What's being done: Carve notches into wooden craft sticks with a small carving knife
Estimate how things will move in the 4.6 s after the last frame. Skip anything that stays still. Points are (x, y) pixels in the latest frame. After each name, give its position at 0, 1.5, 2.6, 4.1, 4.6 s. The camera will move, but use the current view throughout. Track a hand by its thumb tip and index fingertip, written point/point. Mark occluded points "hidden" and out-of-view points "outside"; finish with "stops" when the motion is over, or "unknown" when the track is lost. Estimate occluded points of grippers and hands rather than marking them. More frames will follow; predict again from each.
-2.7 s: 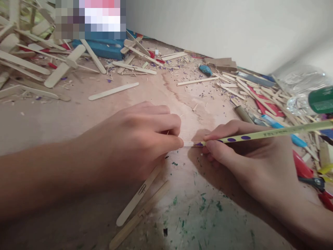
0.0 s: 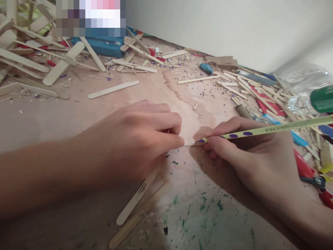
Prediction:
right hand: (203, 137)/(206, 140) (199, 135)/(203, 140) (200, 136)/(201, 141) (200, 137)/(206, 141) (196, 139)/(195, 144)

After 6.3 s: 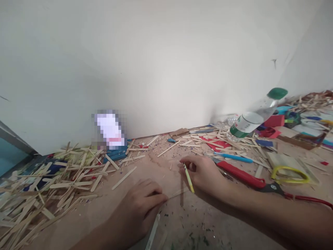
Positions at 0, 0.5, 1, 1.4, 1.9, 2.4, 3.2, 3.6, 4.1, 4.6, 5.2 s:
yellow pencil with purple spots: (189, 179) (174, 169) (172, 165) stops
wooden-handled carving knife: (200, 159) (200, 159) (208, 163) (209, 156) (198, 165) (191, 172) (184, 169) (178, 175) (177, 176) (177, 177) (180, 177)
left hand: (159, 195)/(167, 205) (162, 197)/(166, 205) (171, 210)/(167, 200) (171, 209)/(170, 194) (173, 197)/(170, 192) unknown
right hand: (175, 167)/(179, 164) (177, 167)/(180, 161) (207, 170)/(208, 161) (212, 168)/(213, 161) (181, 175)/(188, 170) (177, 183)/(174, 178) (170, 177)/(178, 181) (168, 183)/(175, 187) (170, 181)/(172, 186) (169, 183)/(171, 188) (169, 181)/(175, 188)

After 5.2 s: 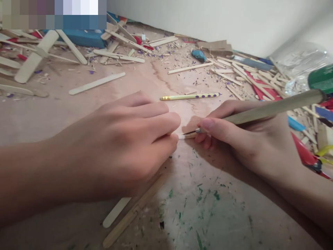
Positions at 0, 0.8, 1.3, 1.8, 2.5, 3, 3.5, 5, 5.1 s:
wooden-handled carving knife: (258, 113) (253, 115) (252, 116) (255, 117) (246, 118) (250, 119) (252, 119) (267, 111) (260, 114)
wooden craft stick: (183, 136) (182, 136) (182, 136) (183, 137) (181, 136) (182, 137) (183, 136) (190, 136) (189, 133)
left hand: (173, 141)/(159, 152) (173, 152)/(153, 157) (177, 149)/(155, 155) (174, 149)/(159, 154) (175, 142)/(156, 151) (175, 147)/(155, 155) (188, 165)/(176, 163) (175, 148)/(159, 170) (178, 158)/(158, 180)
right hand: (193, 118)/(201, 131) (197, 116)/(210, 133) (197, 116)/(209, 133) (200, 116)/(212, 131) (193, 119)/(200, 132) (197, 119)/(205, 134) (198, 116)/(212, 136) (202, 109)/(205, 119) (199, 115)/(201, 116)

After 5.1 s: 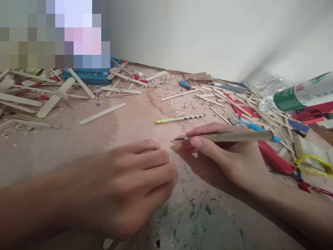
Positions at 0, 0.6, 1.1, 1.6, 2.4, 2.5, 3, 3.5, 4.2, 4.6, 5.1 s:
wooden-handled carving knife: (226, 137) (231, 138) (234, 136) (232, 146) (225, 144) (225, 145) (226, 145) (228, 148) (228, 152) (223, 152) (223, 155)
wooden craft stick: (177, 152) (174, 134) (179, 160) (174, 160) stops
left hand: (167, 175)/(153, 197) (160, 143)/(166, 140) (170, 156)/(173, 148) (180, 170)/(180, 140) (179, 173)/(180, 138) (180, 174)/(180, 138) (181, 175)/(181, 139) (181, 178)/(180, 137) (181, 180)/(179, 138) (182, 179)/(179, 137) (181, 177)/(178, 137)
right hand: (184, 137)/(185, 137) (190, 130)/(186, 127) (192, 133)/(190, 131) (189, 148)/(185, 153) (182, 149)/(180, 154) (182, 148)/(180, 153) (182, 149)/(182, 154) (180, 148)/(184, 156) (180, 154)/(181, 160) (177, 157)/(181, 163) (175, 157)/(183, 165)

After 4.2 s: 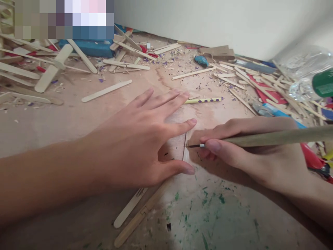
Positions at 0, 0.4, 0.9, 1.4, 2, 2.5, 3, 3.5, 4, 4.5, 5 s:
wooden-handled carving knife: (263, 140) (257, 139) (256, 143) (261, 142) (272, 131) (269, 136) (261, 138) (267, 140) (266, 128) (264, 143) (248, 147)
right hand: (196, 141)/(197, 147) (192, 144)/(197, 151) (191, 143)/(198, 152) (199, 140)/(202, 151) (198, 140)/(212, 145) (203, 139)/(207, 142) (203, 138)/(204, 139) (196, 145)/(204, 150) (201, 142)/(206, 136) (228, 145)/(229, 164) (230, 149)/(208, 152)

